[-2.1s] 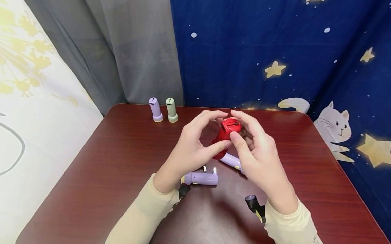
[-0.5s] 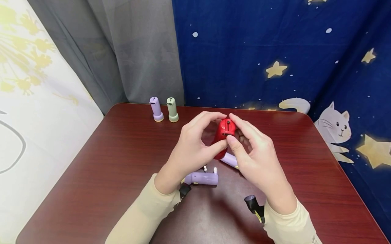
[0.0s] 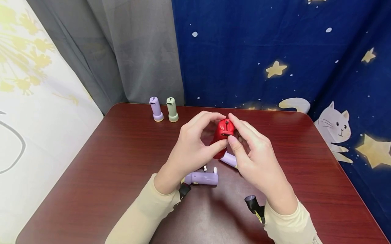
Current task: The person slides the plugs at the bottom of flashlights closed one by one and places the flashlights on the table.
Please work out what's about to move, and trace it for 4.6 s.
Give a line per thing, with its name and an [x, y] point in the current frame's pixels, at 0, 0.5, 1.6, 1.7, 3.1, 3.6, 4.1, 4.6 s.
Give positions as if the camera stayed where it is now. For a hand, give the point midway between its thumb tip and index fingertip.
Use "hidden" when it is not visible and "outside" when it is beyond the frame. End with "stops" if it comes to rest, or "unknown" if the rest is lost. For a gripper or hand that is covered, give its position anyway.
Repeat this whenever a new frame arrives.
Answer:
red flashlight: [223, 136] [223, 136] [209, 118] [204, 113] [191, 111] stops
purple flashlight: [232, 161] [232, 161] [232, 161] [232, 161] [230, 160] [230, 160] [231, 158] [236, 136]
left hand: [224, 130] [223, 131] [210, 110] [203, 106] [189, 104] [188, 101] [178, 94] [199, 132]
right hand: [226, 127] [225, 128] [228, 137] [229, 142] [226, 160] [228, 160] [230, 157] [233, 136]

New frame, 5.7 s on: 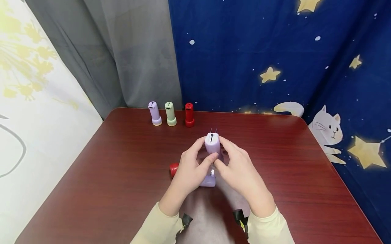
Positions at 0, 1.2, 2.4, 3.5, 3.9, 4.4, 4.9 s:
purple flashlight: [213, 147] [211, 151] [209, 154] stops
left hand: [212, 146] [209, 151] [206, 153] stops
right hand: [213, 147] [212, 146] [208, 149] [207, 150] [206, 150] stops

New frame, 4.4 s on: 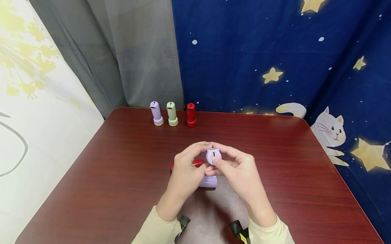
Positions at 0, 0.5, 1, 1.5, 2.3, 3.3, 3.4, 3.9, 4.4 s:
left hand: [209, 154] [208, 154] [207, 156] [207, 157] [213, 158] stops

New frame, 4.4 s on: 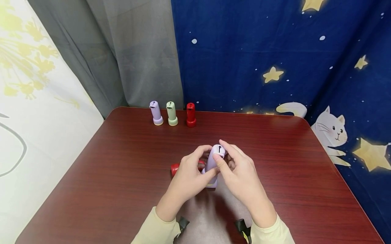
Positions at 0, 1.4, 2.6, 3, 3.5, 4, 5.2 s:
purple flashlight: [213, 159] [209, 157] [217, 119] [214, 118] stops
left hand: [214, 159] [211, 156] [205, 159] stops
right hand: [214, 149] [211, 148] [215, 108] [211, 108] [211, 108] [210, 108] [218, 117]

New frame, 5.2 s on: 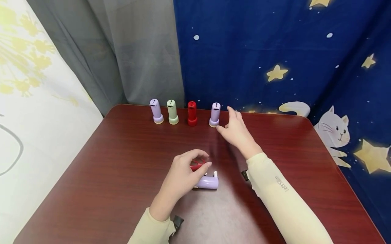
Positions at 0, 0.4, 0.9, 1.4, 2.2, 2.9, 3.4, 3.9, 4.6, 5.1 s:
purple flashlight: [203, 182] [203, 182] [203, 182] [203, 182] [209, 184] [209, 183] [211, 184] [210, 163] stops
left hand: [206, 162] [198, 152] [194, 150] [206, 174] [203, 183] [205, 183] [207, 182] [209, 159] [206, 153] [208, 154]
right hand: [220, 116] [229, 125] [235, 139] [229, 143] [228, 148] [226, 148] [225, 148] [223, 146] [212, 151] [211, 152]

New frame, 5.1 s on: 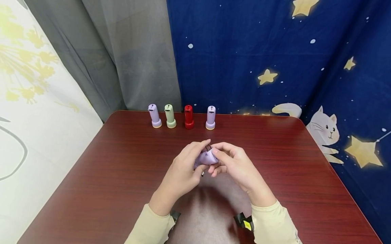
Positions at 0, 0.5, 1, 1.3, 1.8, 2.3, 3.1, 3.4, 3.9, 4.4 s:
purple flashlight: [205, 158] [206, 155] [209, 151] [210, 151] [209, 153] [209, 156] stops

